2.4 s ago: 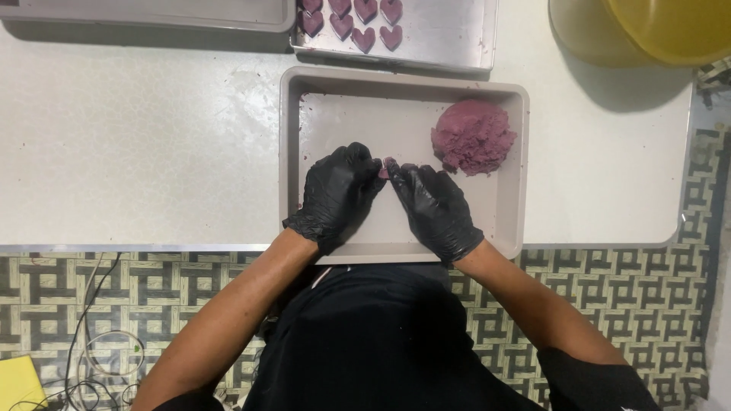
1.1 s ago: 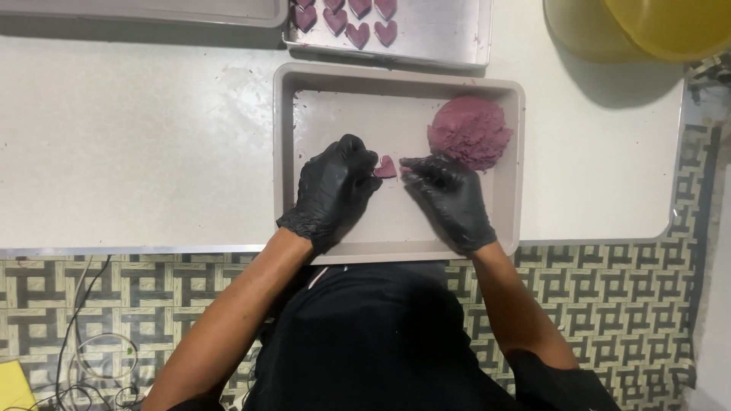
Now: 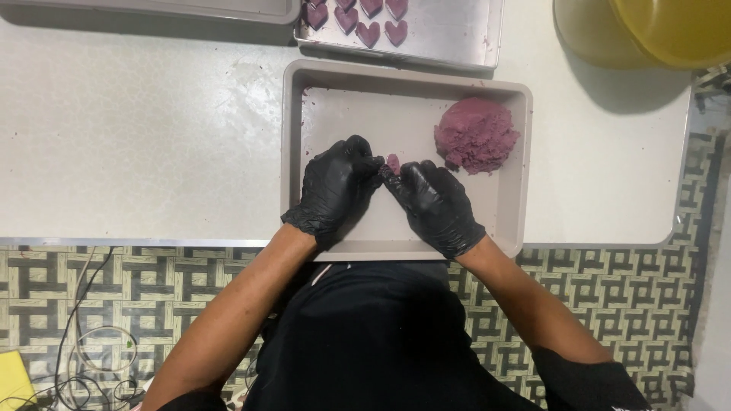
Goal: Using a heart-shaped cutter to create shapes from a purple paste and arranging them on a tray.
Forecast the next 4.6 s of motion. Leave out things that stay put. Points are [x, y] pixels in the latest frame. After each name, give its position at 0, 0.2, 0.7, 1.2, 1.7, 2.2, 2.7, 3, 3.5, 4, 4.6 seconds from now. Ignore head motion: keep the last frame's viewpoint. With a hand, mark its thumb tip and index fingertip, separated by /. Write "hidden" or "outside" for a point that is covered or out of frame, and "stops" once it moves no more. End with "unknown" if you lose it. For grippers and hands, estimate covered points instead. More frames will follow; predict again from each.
left hand: [381, 174]/[380, 174] [380, 178]/[379, 175] [385, 170]/[378, 175] [387, 171]/[380, 178] [384, 176]/[384, 167] [383, 174]/[382, 170] [384, 182]/[378, 153] [382, 189]/[370, 145] [385, 181]/[380, 174] [375, 174]/[373, 176] [376, 177]/[375, 172]
right hand: [391, 180]/[396, 174] [400, 176]/[395, 170] [405, 175]/[392, 165] [400, 180]/[405, 160] [402, 173]/[407, 167] [406, 179]/[415, 169] [397, 172]/[396, 155] [381, 163]/[394, 161] [407, 189]/[412, 160] [405, 173]/[402, 169] [398, 179]/[402, 159]

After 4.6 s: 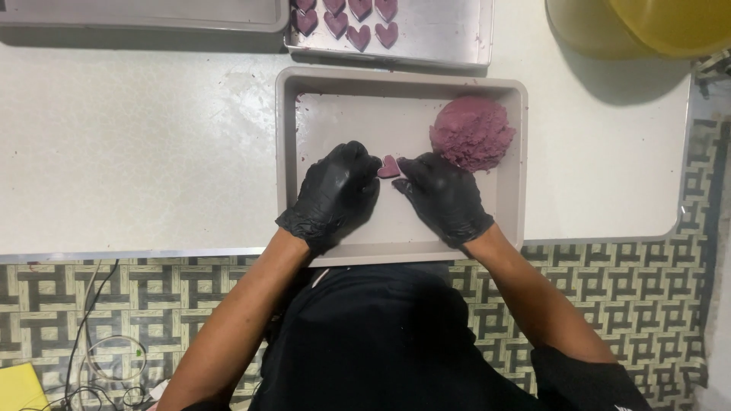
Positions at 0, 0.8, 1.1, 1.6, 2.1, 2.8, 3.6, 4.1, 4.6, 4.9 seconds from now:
metal heart-shaped cutter: [388, 169] [387, 170] [390, 170] [389, 170] [392, 170] [390, 169] [391, 170] [390, 164] [360, 144] [361, 143]
left hand: [374, 180]/[373, 175] [377, 185]/[381, 173] [381, 180]/[379, 178] [380, 176]/[377, 183] [381, 175]/[375, 181] [370, 183]/[376, 168] [375, 184]/[376, 169] [393, 173]/[389, 161] [361, 140]/[364, 146] [365, 142]/[368, 146]
right hand: [396, 181]/[399, 161] [392, 188]/[389, 159] [392, 189]/[394, 143] [393, 187]/[397, 141] [392, 178]/[381, 155] [394, 180]/[383, 165] [397, 186]/[385, 164] [404, 176]/[386, 141] [389, 178]/[396, 134] [388, 186]/[386, 141]

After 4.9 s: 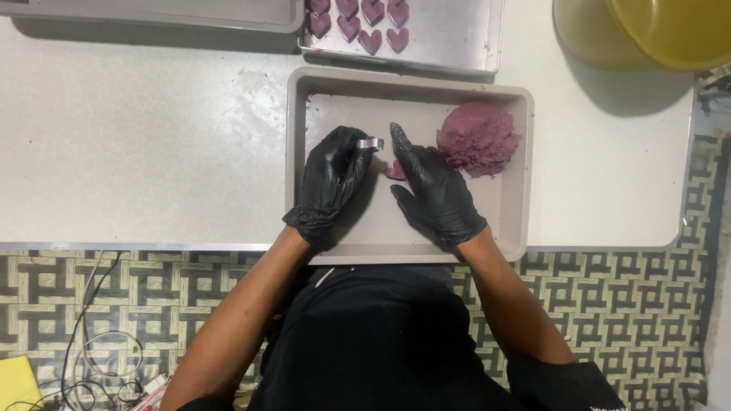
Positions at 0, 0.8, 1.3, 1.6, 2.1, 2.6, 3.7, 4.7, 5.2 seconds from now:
metal heart-shaped cutter: [370, 144] [377, 149] [376, 149] [375, 148] [400, 177] [397, 174] [396, 175] [396, 173] [415, 159]
purple paste heart: [394, 171] [394, 178] [395, 180] [396, 178] [460, 5] outside outside outside outside
left hand: [374, 143]/[377, 147] [386, 149]/[390, 152] [378, 147]/[383, 151] [376, 146]/[380, 149] [401, 177]/[391, 183] [392, 170]/[403, 177] [388, 169]/[390, 172] [393, 166]/[395, 172] [420, 159]/[420, 145]
right hand: [393, 189]/[393, 144] [391, 193]/[389, 148] [392, 194]/[391, 161] [391, 177]/[386, 153] [449, 6]/outside outside outside [427, 124]/[421, 108] [415, 168]/[422, 144]

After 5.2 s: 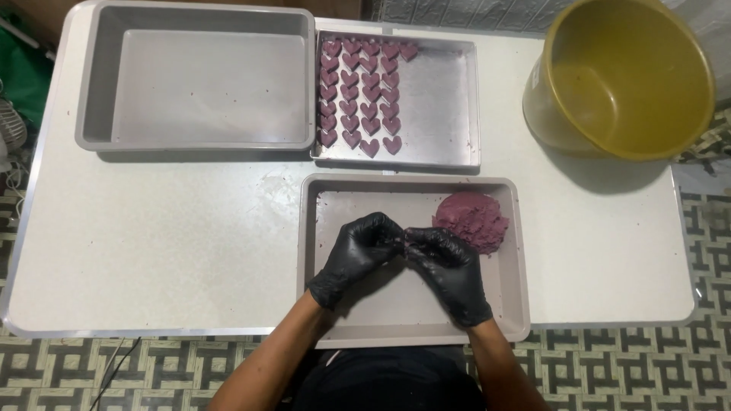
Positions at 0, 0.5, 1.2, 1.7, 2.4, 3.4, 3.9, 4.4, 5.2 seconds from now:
metal heart-shaped cutter: [403, 243] [404, 228] [401, 231] [404, 236] [406, 254] [404, 254] [397, 248] [395, 250] [382, 238]
small piece of purple paste: hidden hidden hidden hidden hidden [491, 247] [462, 249] [435, 251] [422, 256]
left hand: [409, 242]/[408, 230] [406, 236]/[403, 212] [400, 231]/[400, 216] [402, 228]/[404, 214] [398, 265]/[399, 261] [398, 256]/[389, 263] [393, 250]/[385, 257] [393, 250]/[385, 253] [376, 238]/[373, 245]
right hand: [403, 252]/[408, 231] [403, 238]/[409, 218] [401, 237]/[402, 226] [402, 250]/[411, 219] [467, 237]/[473, 222] [484, 239]/[493, 234] [418, 252]/[411, 242] [437, 255]/[437, 245] [416, 260]/[409, 246]

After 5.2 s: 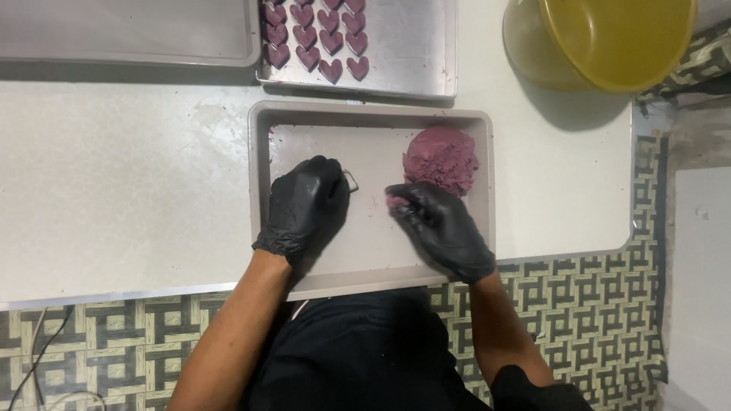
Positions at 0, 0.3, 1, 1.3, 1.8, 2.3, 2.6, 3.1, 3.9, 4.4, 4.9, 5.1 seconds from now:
metal heart-shaped cutter: [349, 183] [358, 190] [349, 183] [347, 181] [348, 182] [358, 191] [358, 188] [346, 178] [358, 196] [363, 200] stops
small piece of purple paste: [396, 202] [389, 222] [372, 226] [378, 223] [387, 217] [396, 212] [410, 221] [385, 191] [364, 190] [367, 196] stops
left hand: [343, 184]/[339, 192] [349, 191]/[342, 199] [345, 180]/[336, 189] [345, 181]/[337, 186] [342, 182]/[337, 188] [350, 193]/[341, 200] [352, 191]/[343, 194] [350, 199]/[351, 166] [361, 213]/[358, 196] [365, 213]/[365, 195] stops
right hand: [389, 207]/[381, 192] [386, 223]/[382, 209] [371, 233]/[375, 222] [357, 192]/[365, 172] [365, 190]/[374, 179] [396, 230]/[393, 209] [405, 227]/[394, 208] [379, 205]/[379, 178] [362, 196]/[360, 189] [384, 203]/[384, 191] [371, 206]/[370, 191] [370, 205]/[373, 193]

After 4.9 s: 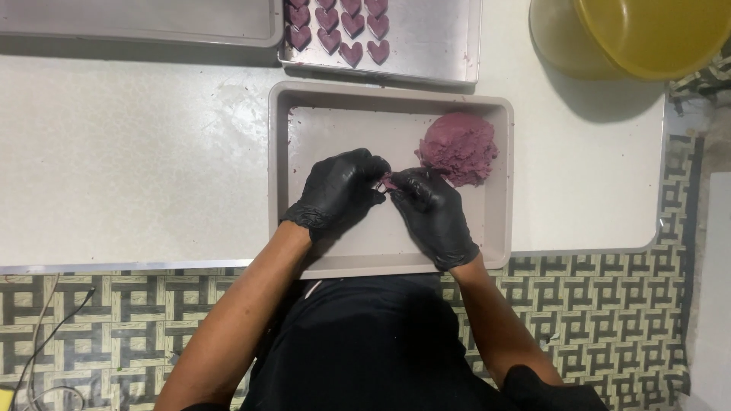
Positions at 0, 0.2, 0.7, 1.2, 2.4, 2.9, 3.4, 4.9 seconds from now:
left hand: [383, 197]/[385, 182] [383, 198]/[385, 183] [381, 192]/[385, 184] [382, 193]/[385, 185] [384, 193]/[387, 176] [379, 213]/[380, 182] [376, 224]/[377, 173] [390, 231]/[375, 171]
right hand: [390, 188]/[389, 173] [389, 188]/[392, 176] [394, 188]/[395, 175] [392, 191]/[390, 184] [408, 187]/[406, 176] [400, 200]/[393, 185] [394, 185]/[389, 170] [418, 198]/[395, 176]

